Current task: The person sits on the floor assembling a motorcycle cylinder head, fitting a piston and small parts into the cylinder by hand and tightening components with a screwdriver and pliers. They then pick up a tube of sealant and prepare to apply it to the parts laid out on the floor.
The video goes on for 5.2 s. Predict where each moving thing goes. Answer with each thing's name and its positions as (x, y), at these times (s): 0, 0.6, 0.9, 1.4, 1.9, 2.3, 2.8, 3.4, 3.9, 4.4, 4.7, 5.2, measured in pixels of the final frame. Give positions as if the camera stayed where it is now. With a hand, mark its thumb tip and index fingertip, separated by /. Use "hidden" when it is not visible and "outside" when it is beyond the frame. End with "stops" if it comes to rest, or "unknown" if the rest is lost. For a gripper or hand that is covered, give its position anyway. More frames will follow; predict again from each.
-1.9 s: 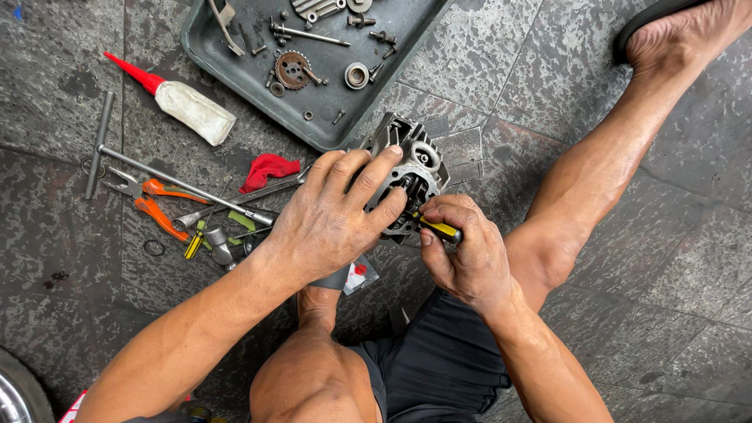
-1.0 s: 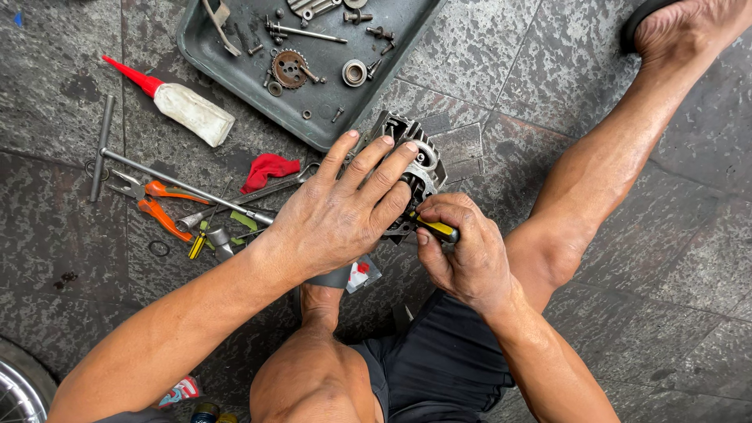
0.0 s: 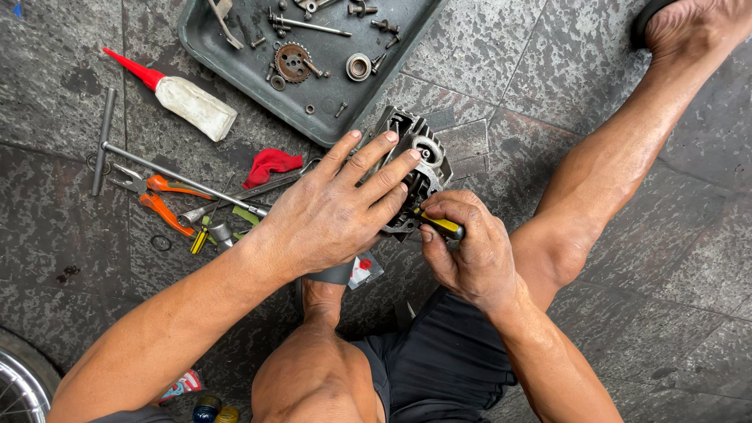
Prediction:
yellow and black screwdriver: (438, 223) (450, 218) (460, 218) (450, 249) (384, 255) (377, 255) (370, 255) (392, 256) stops
orange-handled pliers: (148, 190) (148, 190) (148, 190) (148, 190) (148, 190) (148, 190) (144, 187) (221, 244) (440, 260) (435, 248) (432, 242) (450, 240)
left hand: (379, 219)/(396, 186) (382, 219)/(398, 186) (385, 226)/(404, 185) (383, 236)/(405, 184) (385, 234)/(407, 182) (384, 246)/(383, 196) (161, 187)/(126, 186) (220, 256)/(206, 242) (370, 224)/(361, 214) (381, 210)/(370, 207) (384, 209)/(374, 210) (383, 213)/(380, 195)
right hand: (421, 225)/(433, 207) (436, 219)/(446, 204) (448, 219)/(456, 203) (449, 229)/(441, 234) (296, 229)/(298, 207) (301, 230)/(302, 215) (369, 245)/(374, 239) (317, 308)/(320, 238) (416, 263)/(426, 236) (414, 253)/(426, 225) (412, 249)/(424, 222) (427, 244)/(440, 220)

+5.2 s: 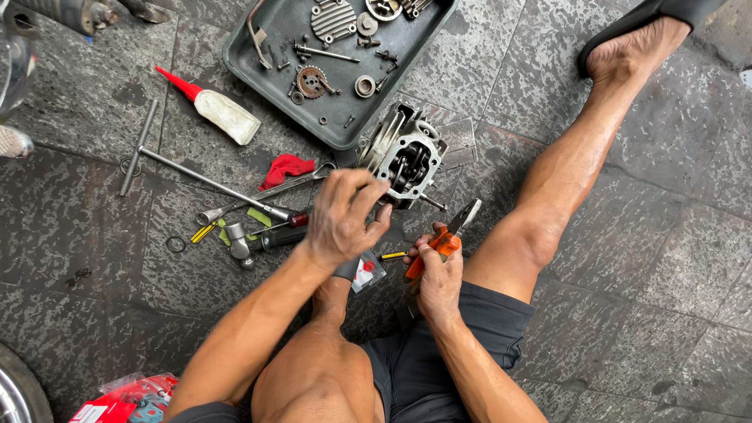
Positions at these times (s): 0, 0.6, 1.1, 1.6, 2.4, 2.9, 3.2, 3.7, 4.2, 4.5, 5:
orange-handled pliers: (444, 241) (438, 247) (435, 247) (420, 240) (442, 245) (459, 229) (481, 197) (469, 229) stops
long steel bolt: (434, 203) (434, 203) (434, 203) (434, 203) (434, 203) (429, 206) (437, 185) stops
left hand: (388, 204)/(385, 183) (382, 190)/(397, 161) (380, 212)/(398, 167) (382, 211)/(401, 164) (384, 214)/(397, 171) (385, 216)/(397, 170) (396, 218)/(397, 169) (403, 217)/(399, 164) (405, 220)/(400, 169) stops
right hand: (424, 244)/(435, 224) (418, 256)/(427, 230) (411, 251)/(420, 229) (404, 247)/(411, 228) (416, 249)/(426, 229) (441, 223)/(448, 210) (452, 194)/(465, 179) (447, 241)/(455, 214) stops

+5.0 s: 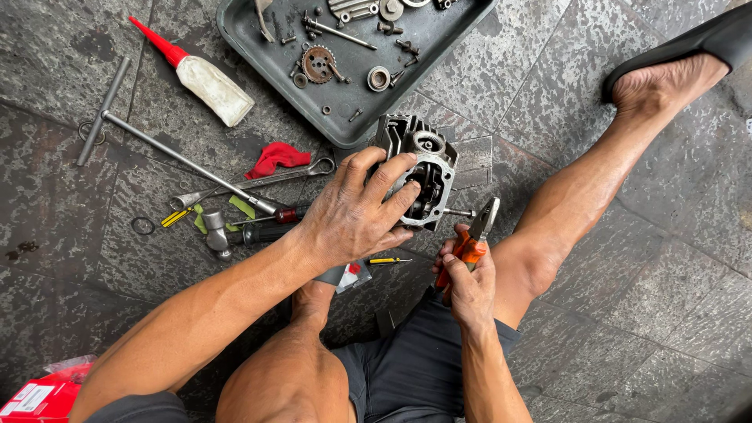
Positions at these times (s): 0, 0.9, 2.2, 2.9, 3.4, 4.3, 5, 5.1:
orange-handled pliers: (470, 244) (475, 244) (487, 241) (471, 243) (472, 242) (446, 248) (403, 252) (403, 252)
long steel bolt: (459, 213) (459, 213) (459, 213) (459, 213) (459, 213) (459, 213) (441, 221) (441, 220)
left hand: (405, 235)/(411, 185) (412, 242)/(410, 182) (356, 179)/(356, 176) (364, 181)/(366, 178) (362, 180)/(363, 176) (353, 182)/(350, 179) (398, 229)/(396, 221) (399, 229)/(397, 223)
right hand: (447, 256)/(458, 227) (450, 256)/(461, 227) (445, 250)/(455, 223) (432, 256)/(443, 223) (437, 253)/(448, 221) (425, 238)/(428, 227) (439, 203)/(429, 198) (440, 203)/(429, 201)

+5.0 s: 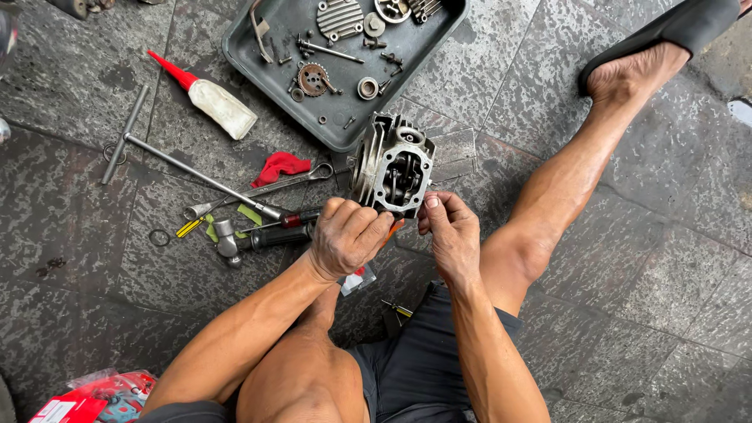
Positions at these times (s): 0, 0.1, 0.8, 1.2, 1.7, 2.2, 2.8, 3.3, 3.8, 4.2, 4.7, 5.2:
orange-handled pliers: (392, 230) (392, 230) (392, 230) (392, 230) (392, 230) (392, 230) (292, 230) (239, 230) (141, 243) stops
left hand: (392, 223)/(389, 215) (393, 223)/(390, 217) (397, 224)/(389, 215) (400, 219)/(394, 211) (384, 144)/(382, 136) (370, 215)/(352, 185) (399, 222)/(410, 181) (256, 244)/(232, 215) (246, 237)/(222, 221) (245, 230)/(227, 216) (254, 213)/(296, 216) (262, 225)/(285, 226)
right hand: (431, 199)/(421, 196) (431, 199)/(422, 199) (428, 198)/(419, 200) (433, 195)/(420, 205) (427, 203)/(423, 195) (432, 203)/(436, 195) (392, 279)/(404, 273) (383, 280)/(387, 285) (351, 239)/(373, 234) (263, 219)/(278, 212) (286, 234)/(272, 217) (312, 213)/(303, 177)

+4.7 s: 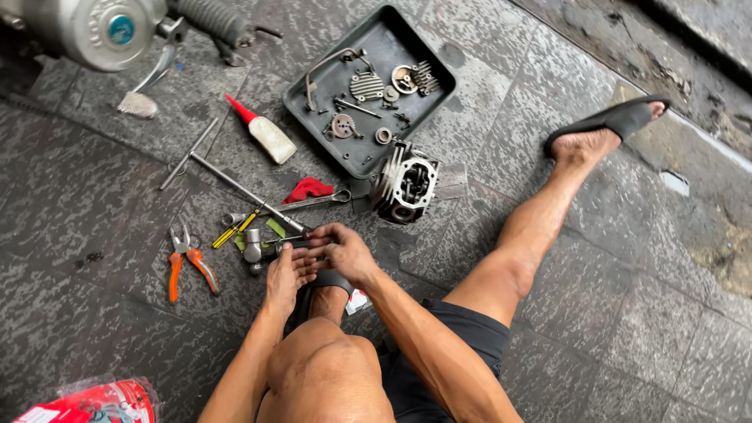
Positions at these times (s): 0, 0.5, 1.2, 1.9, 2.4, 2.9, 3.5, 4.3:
left hand: (288, 223)/(318, 234) (290, 236)/(307, 243) (264, 261)/(262, 264) (195, 397)/(217, 392) (282, 350)/(275, 360) (285, 354)/(280, 362) (287, 379)/(283, 381) (274, 400)/(272, 397)
right hand: (313, 240)/(303, 226) (342, 214)/(340, 185) (463, 285)/(447, 277) (313, 255)/(314, 256) (356, 147)/(358, 153) (231, 271)/(257, 269) (246, 355)/(234, 324) (252, 280)/(246, 247)

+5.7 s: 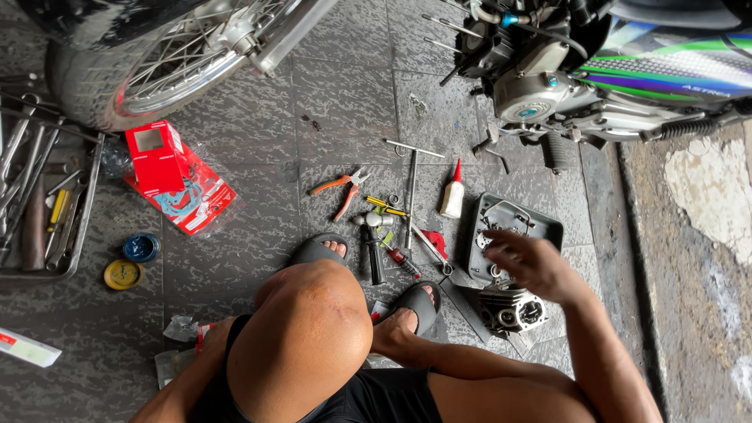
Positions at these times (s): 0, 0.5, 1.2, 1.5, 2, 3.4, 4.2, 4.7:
finned metal cylinder head: (513, 310) (512, 310) (512, 308) (512, 310) (545, 308) (387, 258) (387, 279) (387, 270)
left hand: (267, 328)/(257, 327) (268, 326)/(261, 326) (287, 268)/(261, 284) (318, 250)/(289, 263) (311, 237)/(295, 247) (355, 195)/(378, 197) (388, 217)/(394, 213) (382, 202)/(396, 201)
right hand: (495, 251)/(488, 235) (516, 289)/(553, 299) (501, 285)/(555, 304) (498, 297)/(549, 307) (554, 307)/(572, 295) (395, 228)/(365, 216) (392, 248)/(363, 234) (402, 249)/(374, 233)

